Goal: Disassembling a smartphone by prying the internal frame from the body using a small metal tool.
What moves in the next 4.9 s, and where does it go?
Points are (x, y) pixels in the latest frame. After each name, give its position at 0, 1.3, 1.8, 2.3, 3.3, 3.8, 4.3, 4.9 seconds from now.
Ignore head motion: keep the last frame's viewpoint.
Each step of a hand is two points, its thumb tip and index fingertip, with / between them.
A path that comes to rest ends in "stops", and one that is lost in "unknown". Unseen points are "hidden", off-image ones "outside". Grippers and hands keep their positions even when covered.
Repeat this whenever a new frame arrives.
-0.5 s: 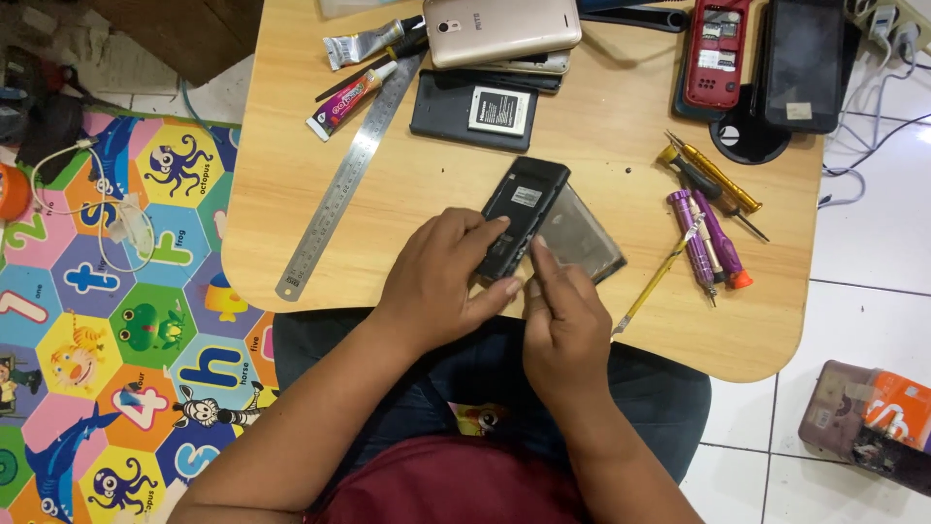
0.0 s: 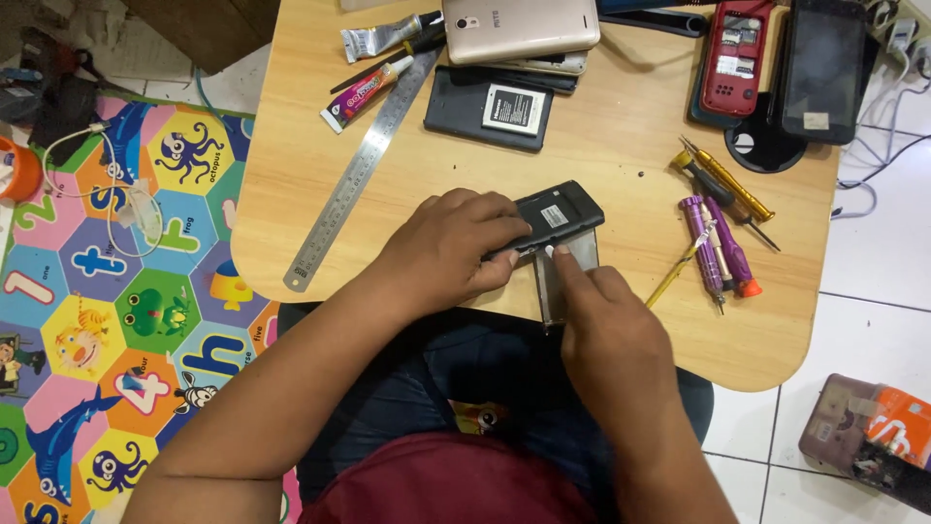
silver metal-backed phone screen panel: (564, 277) (565, 284) (569, 299) (573, 288) (578, 287) stops
left hand: (509, 261)/(525, 233) (507, 249)/(520, 235) (519, 255)/(524, 243) (523, 261)/(518, 252) (526, 262)/(525, 250) (531, 264)/(532, 244) (542, 276)/(533, 252) (546, 276)/(534, 246)
right hand: (589, 307)/(561, 250) (583, 305)/(553, 249) (596, 312)/(567, 253) (575, 302)/(577, 258) (592, 271)/(604, 243) (632, 290)/(613, 245) (611, 275)/(616, 228) (610, 275)/(611, 229)

